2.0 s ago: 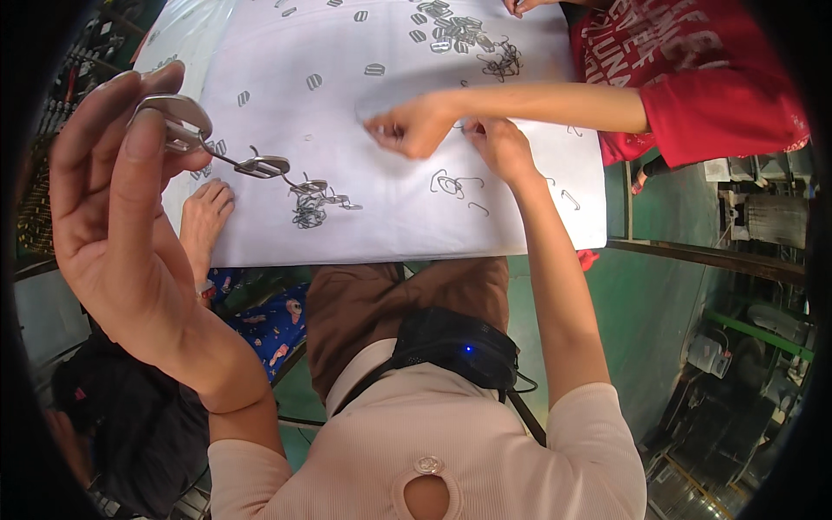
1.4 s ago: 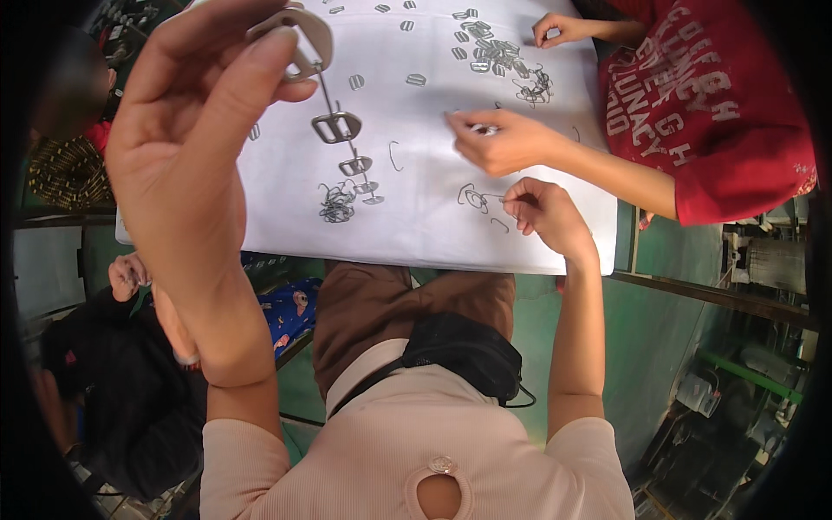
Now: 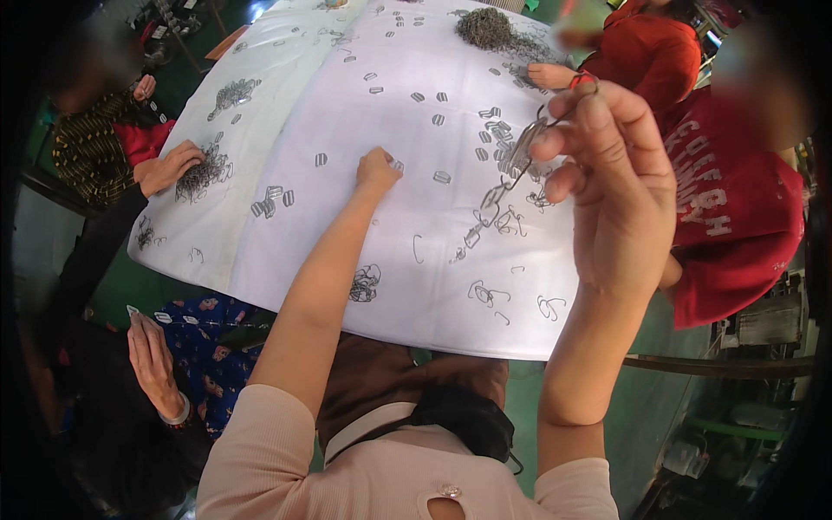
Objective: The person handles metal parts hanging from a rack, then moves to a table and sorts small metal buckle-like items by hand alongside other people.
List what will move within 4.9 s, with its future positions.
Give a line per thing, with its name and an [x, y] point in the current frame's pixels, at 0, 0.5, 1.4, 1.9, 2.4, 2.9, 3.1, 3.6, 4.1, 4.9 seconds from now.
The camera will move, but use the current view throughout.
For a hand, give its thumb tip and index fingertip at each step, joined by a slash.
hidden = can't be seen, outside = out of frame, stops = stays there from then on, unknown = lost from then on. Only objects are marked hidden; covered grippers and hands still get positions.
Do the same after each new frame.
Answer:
chain of metal buckles and hooks: [502, 190] [466, 192] [454, 174] [417, 146] [364, 223] [383, 345] [394, 399] [435, 383] [432, 372] [430, 372]
metal slider buckle: [397, 166] [483, 68] [456, 58] [404, 30] hidden hidden hidden hidden hidden hidden
small wire hook: [582, 88] [512, 109] hidden hidden hidden hidden hidden hidden hidden hidden
left hand: [399, 170]/[389, 161] [474, 62]/[483, 52] [427, 63]/[424, 41] [369, 40]/[367, 21] outside unknown
right hand: [599, 102]/[571, 85] [533, 109]/[535, 96] unknown

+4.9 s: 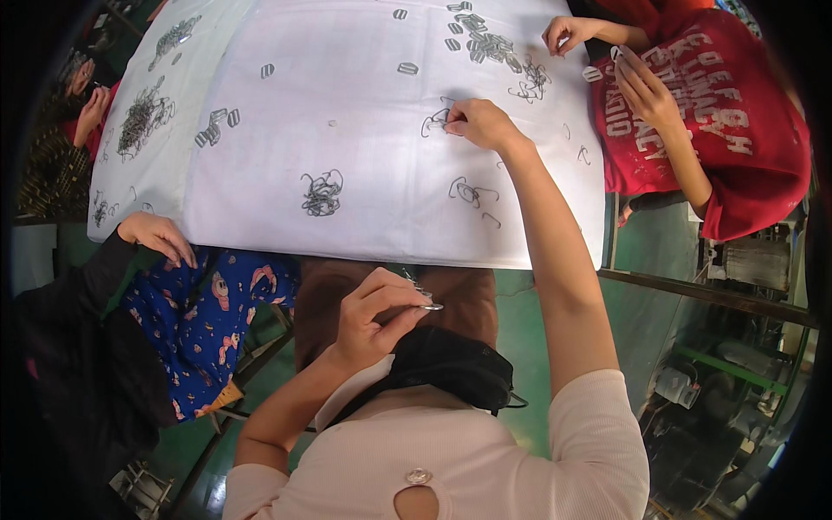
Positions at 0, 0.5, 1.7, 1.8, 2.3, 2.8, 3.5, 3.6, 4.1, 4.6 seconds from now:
chain of metal buckles and hooks: [419, 292] [431, 302] [449, 286] [452, 286] [436, 280] [432, 278] [442, 278] [441, 279] [439, 282] [450, 274]
metal slider buckle: [407, 68] [407, 68] [406, 61] [419, 75] [440, 262] [440, 286] [440, 290] [436, 290] [445, 297] [457, 290]
small wire hook: [445, 120] [493, 168] [462, 292] [461, 292] hidden hidden hidden hidden hidden hidden
bunch of wire hooks: [437, 122] [437, 122] [437, 122] [437, 122] [437, 122] [437, 122] [437, 122] [437, 122] [437, 122] [454, 186]
left hand: [418, 308]/[421, 300] [420, 304]/[421, 298] [410, 67]/[408, 59] [417, 86]/[417, 79] [433, 272]/[440, 259] [429, 292]/[439, 279] [423, 297]/[434, 284] [422, 297]/[433, 284] [435, 304]/[443, 289] [446, 296]/[455, 283]
right hand: [451, 127]/[454, 124] [491, 166]/[493, 168] [458, 299]/[463, 290] [458, 297]/[463, 287] [440, 294]/[444, 285] [473, 128]/[473, 120] [595, 214]/[594, 211] [590, 226]/[591, 222] [484, 133]/[481, 115] [437, 175]/[432, 160]

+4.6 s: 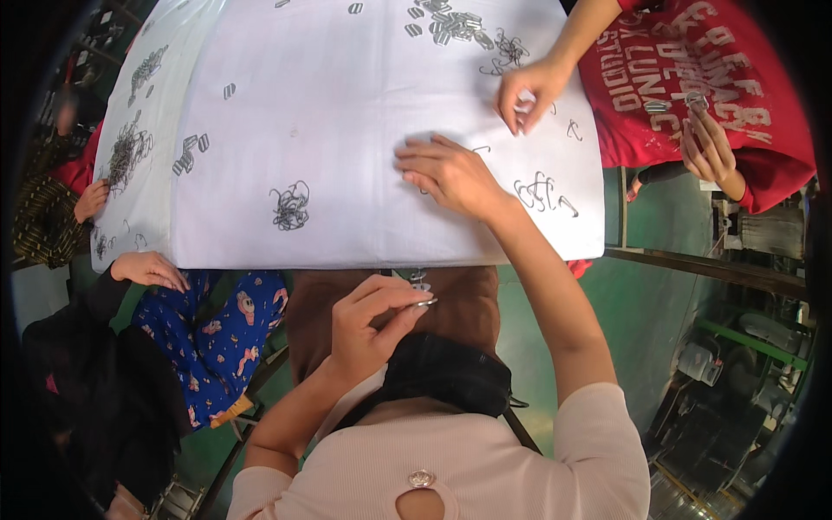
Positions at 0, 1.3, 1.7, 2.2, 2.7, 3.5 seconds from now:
chain of metal buckles and hooks: [420, 283] [405, 281] [402, 290] [413, 295] [404, 289] [407, 290]
left hand: [417, 307]/[424, 294] [415, 311]/[422, 302] [415, 318]/[422, 309] [406, 318]/[413, 307] stops
right hand: [409, 172]/[404, 156] [442, 111]/[437, 112] [455, 86]/[456, 85] [551, 178]/[553, 176] [538, 183]/[551, 186] [535, 184]/[542, 185]

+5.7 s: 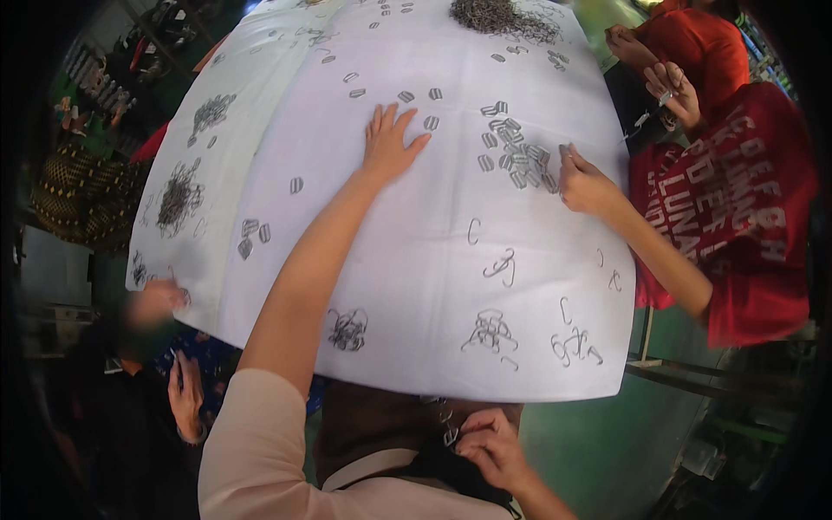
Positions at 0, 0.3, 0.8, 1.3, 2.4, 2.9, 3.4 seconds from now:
chain of metal buckles and hooks: [447, 422] [452, 428] [453, 425] [437, 436] [441, 440] [446, 424] [441, 427]
metal slider buckle: hidden hidden hidden hidden [433, 298] [443, 421] [446, 425]
handful of metal buckles: [419, 107] [500, 127] [443, 203] [423, 220] stops
left hand: [423, 136]/[412, 112] [509, 131]/[506, 104] [441, 214]/[452, 187] [430, 213]/[431, 199] [430, 294]/[435, 289] [442, 427]/[444, 417] [436, 428]/[443, 423]
right hand: [460, 449]/[461, 443] [458, 447]/[457, 442] [460, 446]/[462, 442] [451, 451]/[453, 449] [452, 444]/[455, 441] [453, 432]/[458, 427] [481, 281]/[486, 273]

